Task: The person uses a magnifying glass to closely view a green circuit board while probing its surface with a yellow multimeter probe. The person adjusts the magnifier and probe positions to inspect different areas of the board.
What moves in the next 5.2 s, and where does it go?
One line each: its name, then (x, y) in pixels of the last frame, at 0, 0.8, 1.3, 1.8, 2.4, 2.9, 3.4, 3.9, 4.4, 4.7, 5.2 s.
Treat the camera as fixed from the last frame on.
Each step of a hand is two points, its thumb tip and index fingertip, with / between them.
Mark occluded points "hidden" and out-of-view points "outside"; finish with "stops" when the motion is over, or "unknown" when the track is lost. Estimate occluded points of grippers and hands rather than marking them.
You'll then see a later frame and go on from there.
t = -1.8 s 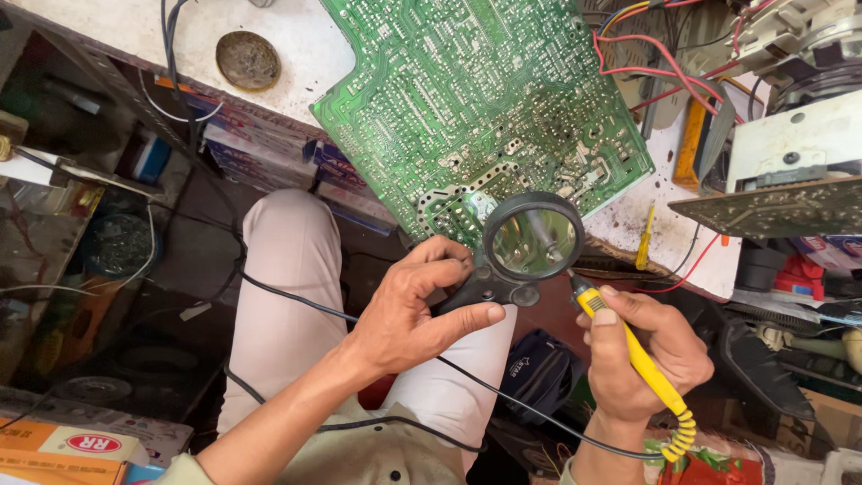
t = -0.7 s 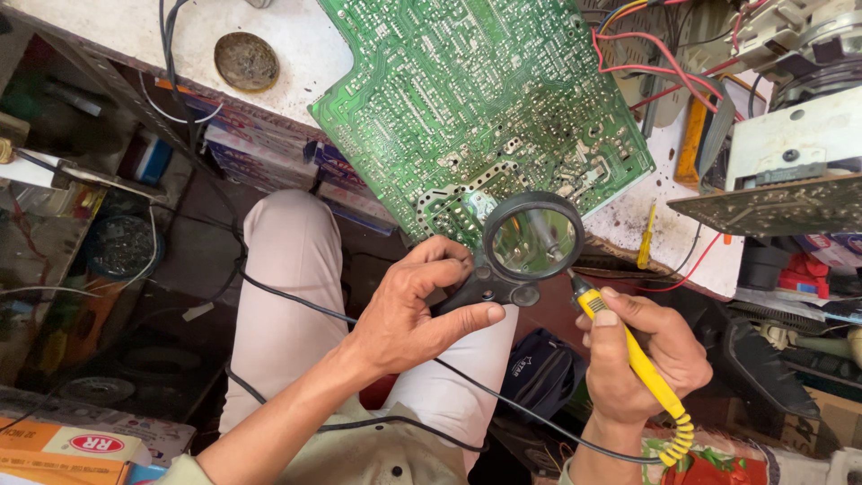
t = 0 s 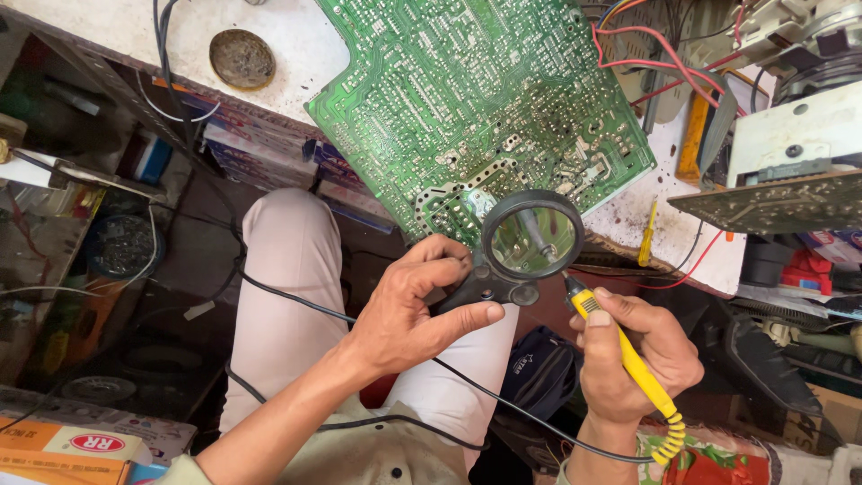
yellow-handled soldering iron (probe): (607, 333) (591, 337) (591, 336) (589, 337) (594, 341) (593, 352) (580, 350) (591, 350) (595, 345) (587, 340) (580, 337)
right hand: (604, 305)/(606, 296) (581, 313)/(592, 295) (581, 310)/(590, 295) (578, 310)/(587, 297) (586, 313)/(596, 297) (591, 332)/(597, 321) (578, 328)/(582, 319) (595, 333)/(599, 323) (594, 324)/(600, 314) (585, 320)/(589, 309) (575, 315)/(583, 300)

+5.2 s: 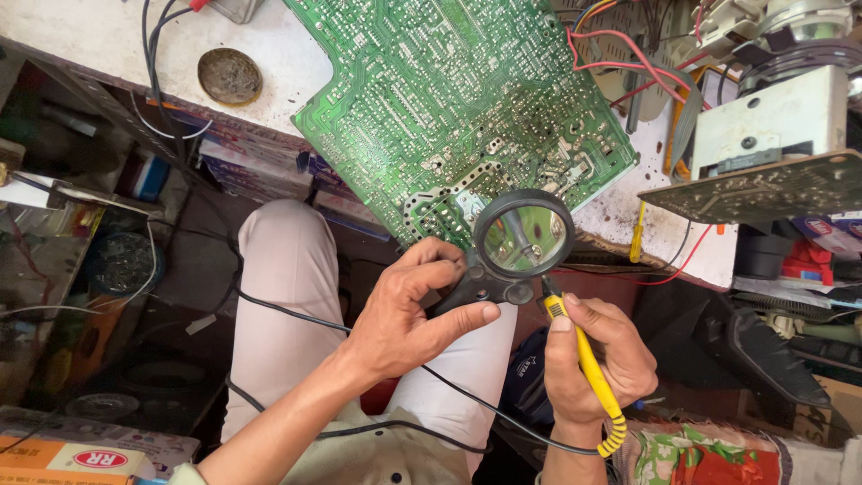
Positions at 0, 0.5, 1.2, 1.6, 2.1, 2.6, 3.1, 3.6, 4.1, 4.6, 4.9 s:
yellow-handled soldering iron (probe): (574, 334) (574, 334) (589, 326) (592, 328) (594, 329) (596, 328) (632, 295) (642, 292) (639, 296) (611, 325) (617, 324)
right hand: (568, 313)/(575, 298) (567, 311)/(576, 297) (586, 304)/(588, 297) (588, 303)/(592, 297) (593, 308)/(593, 299) (594, 306)/(595, 299) (640, 282)/(622, 278) (647, 277)/(634, 274) (643, 280)/(630, 279) (612, 307)/(604, 297) (621, 305)/(611, 297)

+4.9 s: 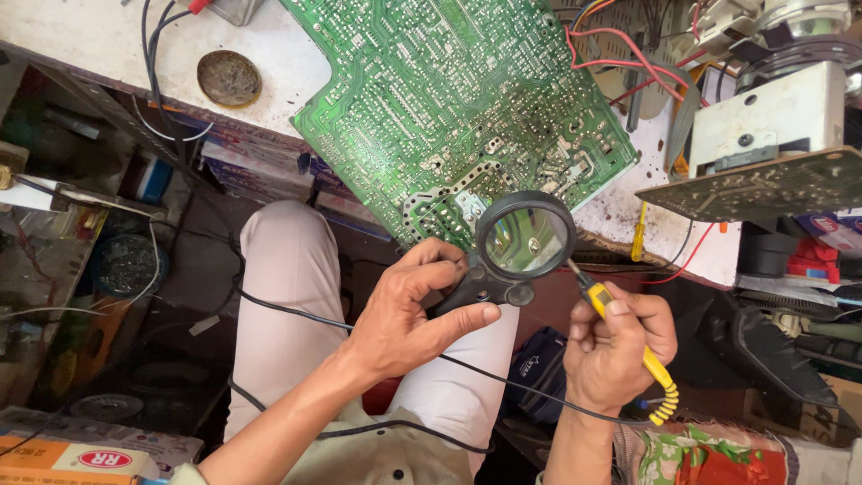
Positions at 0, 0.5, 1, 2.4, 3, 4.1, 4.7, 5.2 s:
yellow-handled soldering iron (probe): (618, 323) (613, 334) (589, 346) (597, 352) (593, 347) (606, 340) (597, 355) (591, 349)
right hand: (622, 304)/(612, 296) (614, 313)/(608, 307) (582, 323)/(588, 313) (597, 334)/(599, 323) (593, 328)/(592, 320) (617, 325)/(608, 321) (595, 339)/(595, 331) (586, 327)/(589, 318)

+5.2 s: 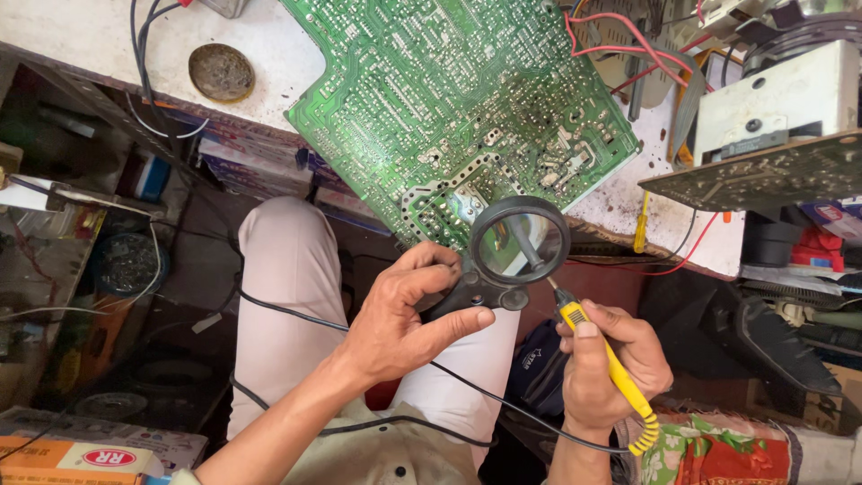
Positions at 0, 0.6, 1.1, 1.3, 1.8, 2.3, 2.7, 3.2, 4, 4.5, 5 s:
black magnifying glass: (506, 257) (506, 258) (506, 260) (505, 259) (505, 261) (507, 264) (507, 264) (507, 264) (507, 263) (500, 240) (506, 235)
yellow-handled soldering iron (probe): (594, 342) (602, 347) (596, 349) (596, 343) (602, 337) (608, 342) (608, 333) (611, 333) (617, 338) (609, 325) (602, 322)
left hand: (487, 323)/(461, 298) (487, 322)/(465, 297) (486, 325)/(463, 300) (486, 324)/(463, 300) (486, 325)/(460, 302) (486, 329)/(462, 303) (485, 328)/(464, 302) (485, 327)/(462, 304) (485, 326)/(459, 305) (484, 306)/(458, 287) (490, 303)/(461, 281)
right hand: (588, 319)/(592, 311) (600, 326)/(603, 315) (593, 329)/(597, 320) (594, 322)/(595, 315) (604, 317)/(593, 309) (609, 323)/(599, 317) (610, 315)/(600, 313) (614, 315)/(606, 314) (620, 318)/(610, 316) (612, 305)/(600, 301) (601, 300)/(599, 295)

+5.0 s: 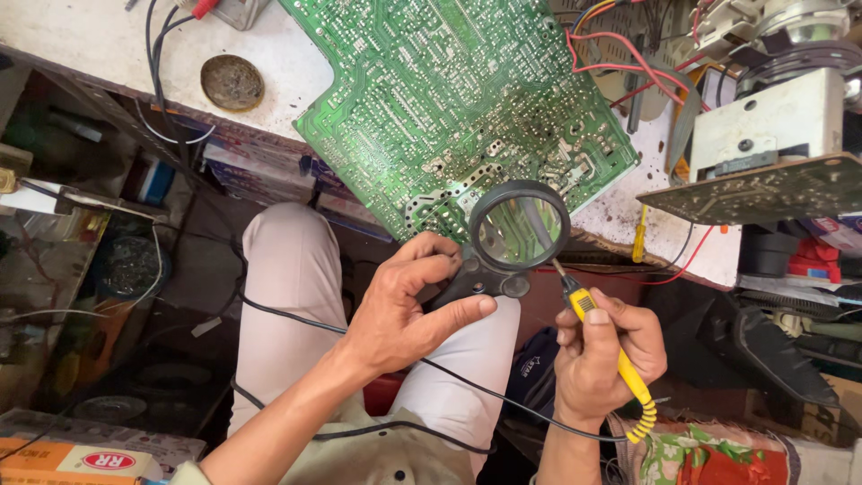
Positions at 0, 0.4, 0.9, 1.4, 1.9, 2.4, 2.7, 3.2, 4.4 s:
yellow-handled soldering iron (probe): (601, 330) (593, 318) (599, 323) (595, 319) (597, 319) (594, 320) (595, 319) (594, 320) (584, 335)
right hand: (600, 309)/(598, 303) (591, 296)/(591, 289) (596, 298)/(597, 291) (593, 296)/(594, 290) (595, 297)/(595, 290) (590, 298)/(591, 289) (593, 297)/(593, 290) (592, 297)/(591, 290) (580, 313)/(581, 302)

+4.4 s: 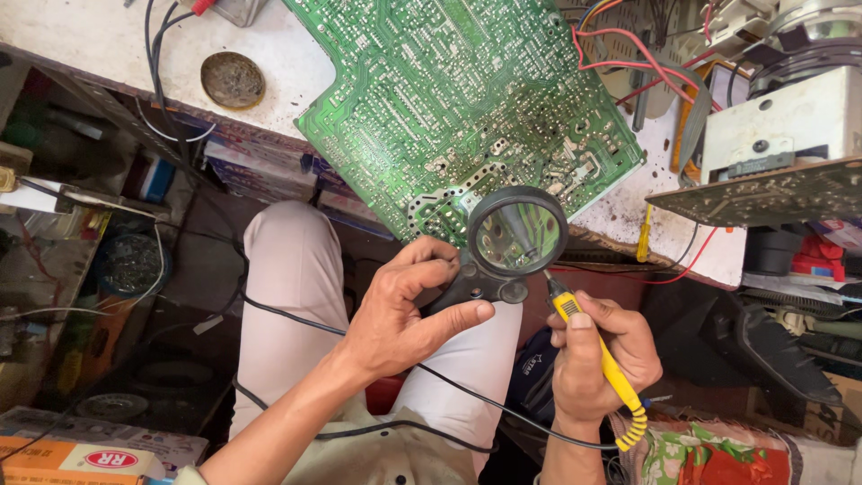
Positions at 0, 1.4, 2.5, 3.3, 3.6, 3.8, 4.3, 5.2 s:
black magnifying glass: (504, 249) (503, 252) (503, 252) (486, 252) (460, 254) (468, 250) (495, 249) (502, 248)
yellow-handled soldering iron (probe): (587, 335) (597, 334) (591, 333) (641, 350) (672, 308) (670, 270) (627, 301) (557, 279)
small yellow screwdriver: (644, 234) (644, 234) (644, 234) (644, 234) (644, 234) (646, 237) (579, 251) (507, 243)
left hand: (486, 315)/(461, 293) (483, 318)/(461, 294) (484, 317)/(459, 295) (472, 317)/(444, 293) (456, 313)/(425, 296) (460, 314)/(435, 295) (479, 312)/(454, 287) (483, 315)/(461, 288)
right hand: (584, 313)/(584, 302) (589, 304)/(590, 292) (585, 304)/(585, 297) (659, 342)/(651, 326) (681, 303)/(684, 275) (646, 253)/(667, 248) (583, 284)/(627, 289) (511, 273)/(557, 266)

